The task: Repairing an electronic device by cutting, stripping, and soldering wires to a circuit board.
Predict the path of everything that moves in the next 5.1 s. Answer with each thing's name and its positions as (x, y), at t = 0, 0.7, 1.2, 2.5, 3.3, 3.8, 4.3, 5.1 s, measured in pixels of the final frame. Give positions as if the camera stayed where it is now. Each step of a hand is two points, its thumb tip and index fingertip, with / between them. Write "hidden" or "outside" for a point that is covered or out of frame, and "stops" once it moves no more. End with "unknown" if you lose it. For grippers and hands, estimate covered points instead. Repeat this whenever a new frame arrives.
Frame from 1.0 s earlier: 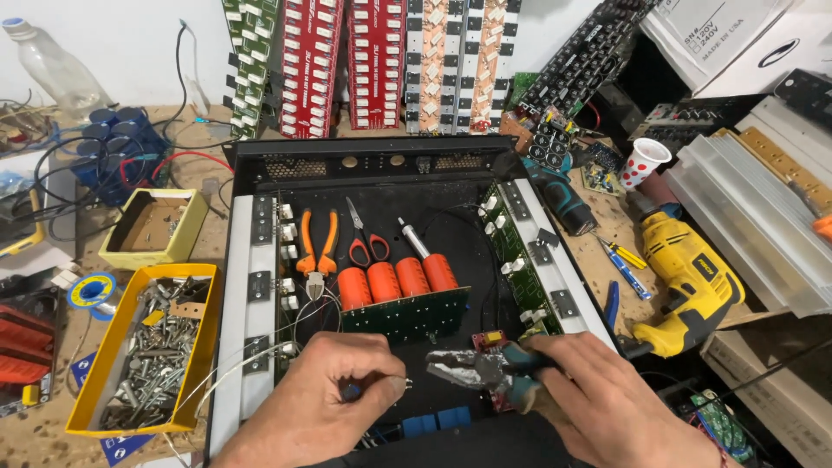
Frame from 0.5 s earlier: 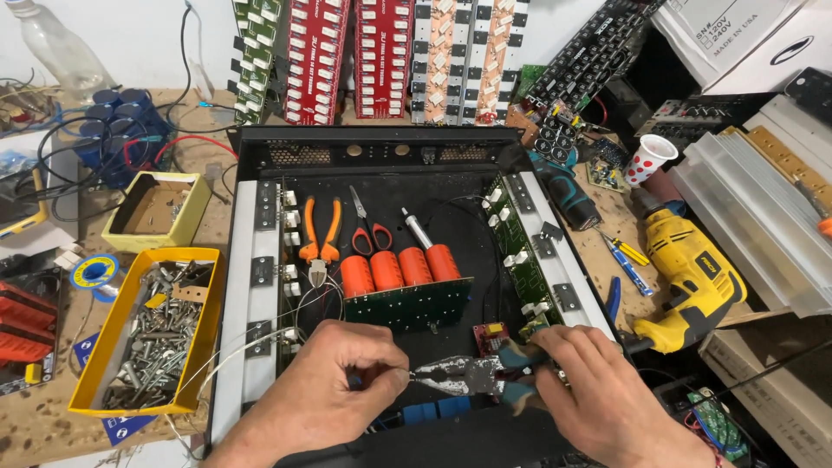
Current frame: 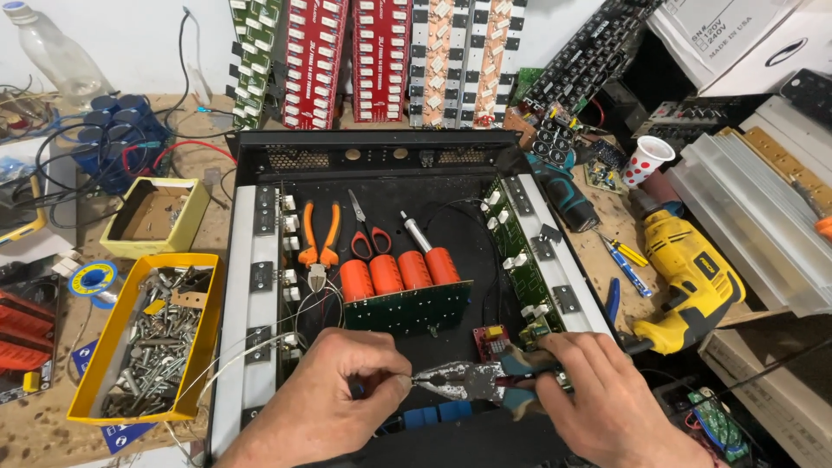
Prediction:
combination pliers with dark teal handles: (497, 381) (496, 385) (504, 387) (497, 388) (499, 381) (499, 372) (516, 357) (445, 225)
left hand: (407, 377)/(405, 405) (409, 384)/(410, 416) (413, 386)/(417, 410) (410, 380)/(412, 405) (420, 382)/(426, 403) (418, 380)/(424, 400) (417, 378)/(422, 397) (396, 352)/(403, 365)
right hand: (532, 381)/(550, 377) (545, 383)/(543, 361) (545, 375)/(578, 383) (532, 384)/(556, 385) (564, 380)/(555, 338) (549, 349)/(557, 346) (568, 309)/(554, 292) (442, 250)/(463, 240)

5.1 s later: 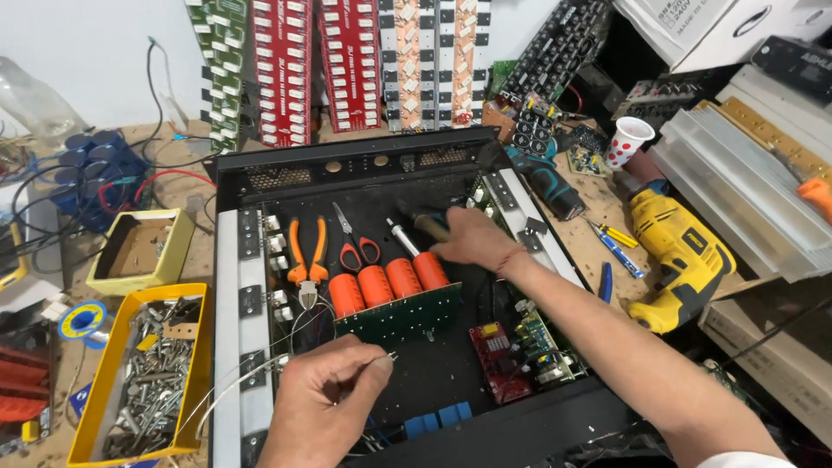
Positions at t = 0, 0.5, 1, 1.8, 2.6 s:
green circuit board with four orange capacitors: (394, 302) (394, 302) (394, 302) (396, 316) (414, 349)
thin white wires: (247, 373) (254, 369) (251, 373) (344, 396) (344, 396)
left hand: (389, 363)/(397, 375) (400, 360)/(404, 378) (411, 357)/(423, 365) (406, 286)/(368, 284) (419, 275)/(375, 287)
right hand: (431, 253)/(451, 241) (437, 265)/(448, 268) (454, 361)/(430, 349) (550, 376)/(539, 366) (468, 325)/(463, 335)

